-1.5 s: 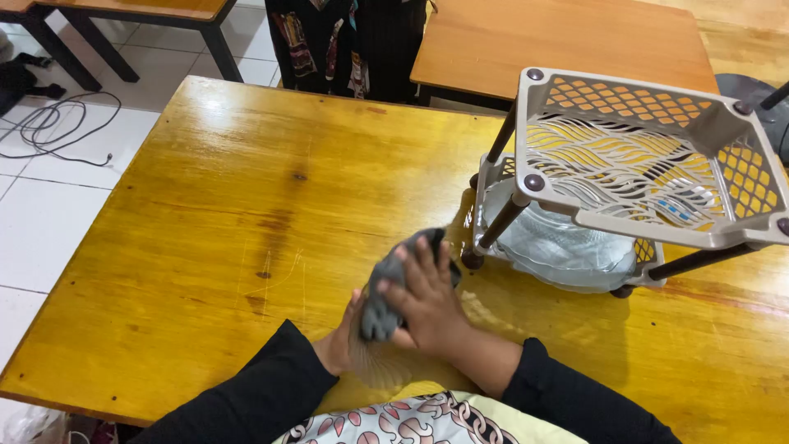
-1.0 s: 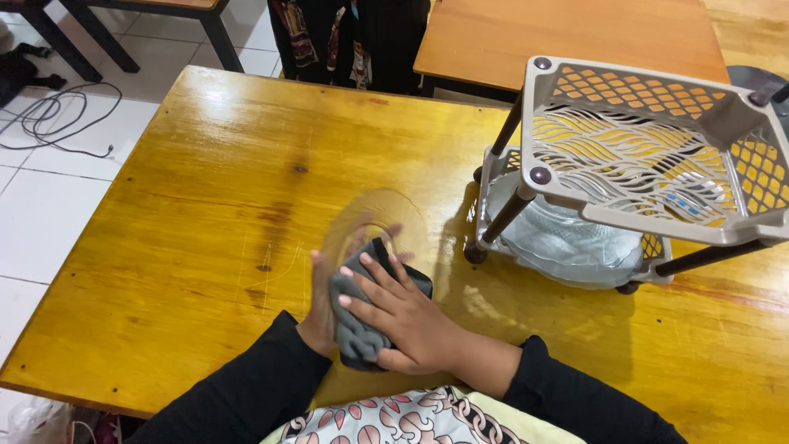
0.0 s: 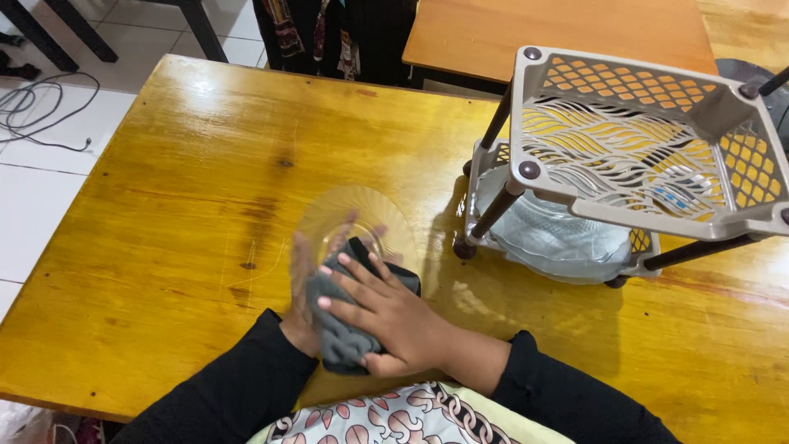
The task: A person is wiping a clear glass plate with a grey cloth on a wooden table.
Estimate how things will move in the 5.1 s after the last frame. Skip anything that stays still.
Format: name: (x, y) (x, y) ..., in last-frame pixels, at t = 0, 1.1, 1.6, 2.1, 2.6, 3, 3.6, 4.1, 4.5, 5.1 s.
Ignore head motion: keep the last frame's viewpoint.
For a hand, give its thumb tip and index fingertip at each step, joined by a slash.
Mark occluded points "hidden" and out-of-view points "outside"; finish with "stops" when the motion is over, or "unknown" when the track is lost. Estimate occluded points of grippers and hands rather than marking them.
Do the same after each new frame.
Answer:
clear glass plate: (355, 261) (342, 252) (329, 243) (351, 253) (369, 271) stops
grey cloth: (361, 306) (362, 308) (387, 292) (418, 252) (363, 310) (385, 257) (373, 297) (375, 295) (377, 289) (377, 287)
left hand: (293, 232)/(359, 214) (275, 231)/(338, 202) (284, 215)/(330, 202) (296, 198)/(310, 224) (346, 223)/(350, 210) (348, 227)/(351, 211) stops
right hand: (361, 354)/(321, 301) (358, 360)/(324, 322) (375, 319)/(373, 290) (409, 261)/(435, 217) (361, 357)/(325, 322) (375, 303)/(362, 250) (361, 343)/(349, 301) (365, 340)/(352, 299) stops

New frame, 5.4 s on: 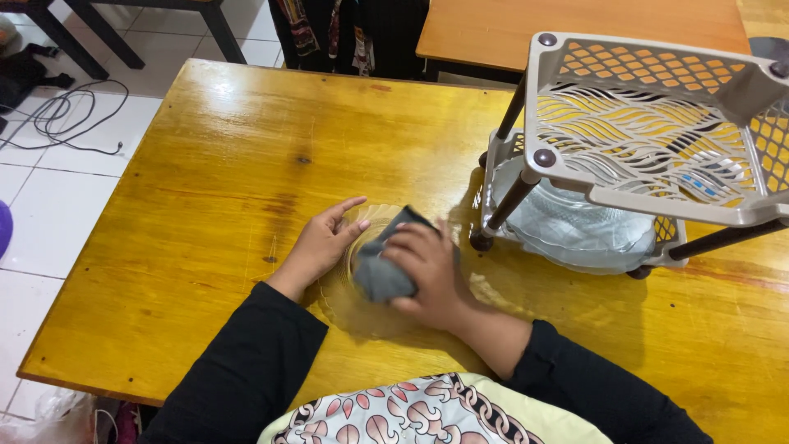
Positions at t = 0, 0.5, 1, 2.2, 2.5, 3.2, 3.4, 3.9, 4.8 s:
grey cloth: (399, 255) (398, 256) (400, 254) (394, 261) (387, 276) (397, 248) (388, 274) (388, 267) (395, 257)
right hand: (388, 301)/(387, 253) (391, 298)/(384, 251) (392, 298)/(385, 250) (388, 304)/(382, 263) (375, 325)/(368, 286) (394, 288)/(388, 246) (378, 325)/(368, 281) (381, 314)/(373, 270) (388, 302)/(379, 260)

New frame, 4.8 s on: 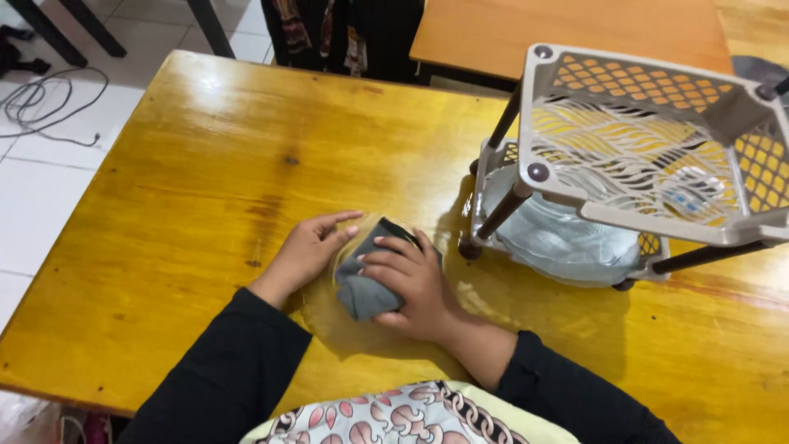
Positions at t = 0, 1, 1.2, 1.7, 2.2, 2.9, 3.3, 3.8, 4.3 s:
right hand: (375, 316)/(366, 273) (367, 325)/(359, 279) (367, 329)/(357, 285) (377, 305)/(370, 257) (361, 338)/(351, 287) (372, 308)/(374, 248) (376, 309)/(373, 251) (383, 307)/(373, 255) (377, 322)/(362, 272)

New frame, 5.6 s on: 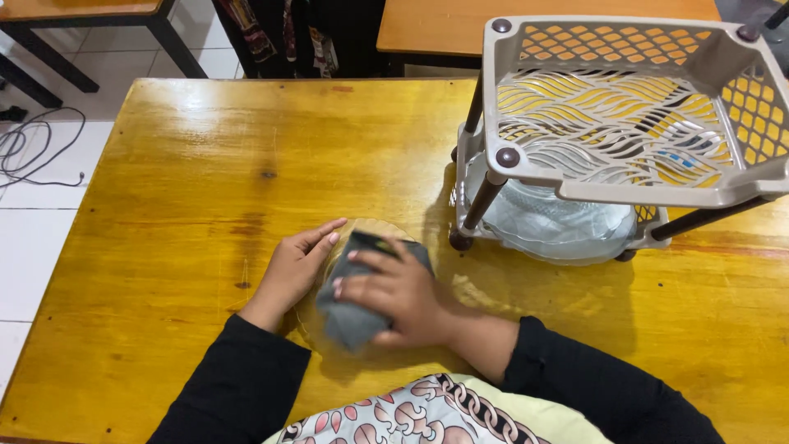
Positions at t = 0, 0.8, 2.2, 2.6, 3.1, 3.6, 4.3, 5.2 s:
clear glass plate: (361, 287) (361, 290) (364, 278) (373, 253) (373, 287) (386, 266) (390, 335) (344, 267)
grey cloth: (369, 289) (370, 273) (385, 255) (372, 297) (380, 273) (375, 308) (427, 308) (358, 340)
left hand: (334, 238)/(343, 223) (334, 238)/(342, 224) (297, 248)/(314, 216) (289, 247)/(330, 231) (301, 285)/(355, 268) (302, 258)/(349, 244) (343, 313)/(364, 311) (272, 287)/(337, 219)
right hand: (362, 335)/(343, 291) (369, 321)/(348, 273) (375, 309)/(366, 245) (361, 351)/(327, 312) (370, 336)/(354, 262) (365, 353)/(331, 323) (421, 321)/(392, 270) (370, 391)/(334, 325)

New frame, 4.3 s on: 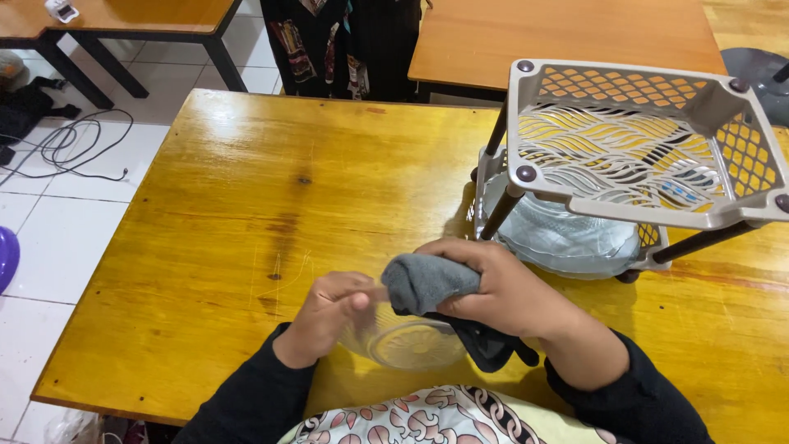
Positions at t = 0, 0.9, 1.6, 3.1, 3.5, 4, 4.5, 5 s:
clear glass plate: (407, 323) (368, 262) (412, 303) stops
grey cloth: (444, 300) (377, 326) (383, 293) (396, 287) (396, 295) (393, 317) (396, 292) (403, 278)
left hand: (366, 300)/(383, 303) (305, 271)/(364, 219) (394, 279)/(422, 240) (405, 326)/(424, 298) (376, 289)/(417, 283) (387, 310)/(423, 300) (372, 261)/(420, 285) (393, 312)/(420, 300)
right hand: (437, 310)/(415, 264) (385, 373)/(356, 311) (383, 342)/(361, 281) (381, 327)/(374, 285) (386, 341)/(376, 281) (403, 388)/(367, 318) (388, 330)/(374, 293) (391, 322)/(376, 282)

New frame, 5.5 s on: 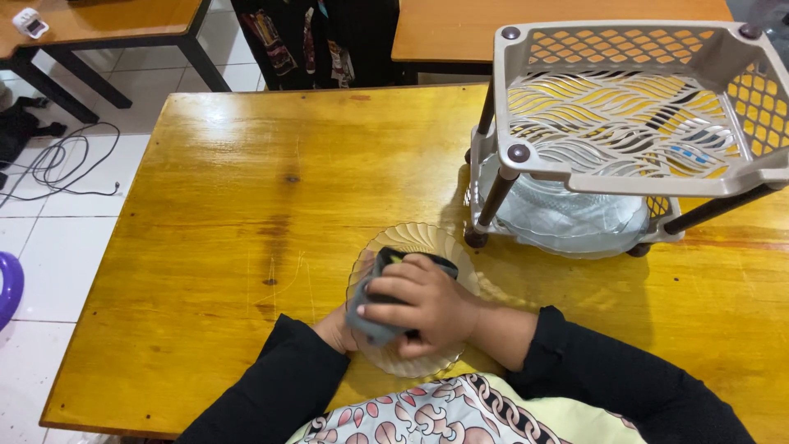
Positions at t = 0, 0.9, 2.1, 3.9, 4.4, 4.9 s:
grey cloth: (397, 294) (395, 277) (406, 261) (396, 264) (402, 273) (400, 290)
left hand: (365, 253)/(420, 278) (394, 314)/(418, 294) (402, 320)/(422, 288) (408, 329)/(422, 306) (410, 326)/(432, 301) (371, 256)/(418, 271)
right hand: (391, 334)/(363, 303) (386, 325)/(365, 290) (387, 312)/(381, 275) (385, 312)/(364, 281) (392, 317)/(375, 286) (392, 333)/(372, 308)

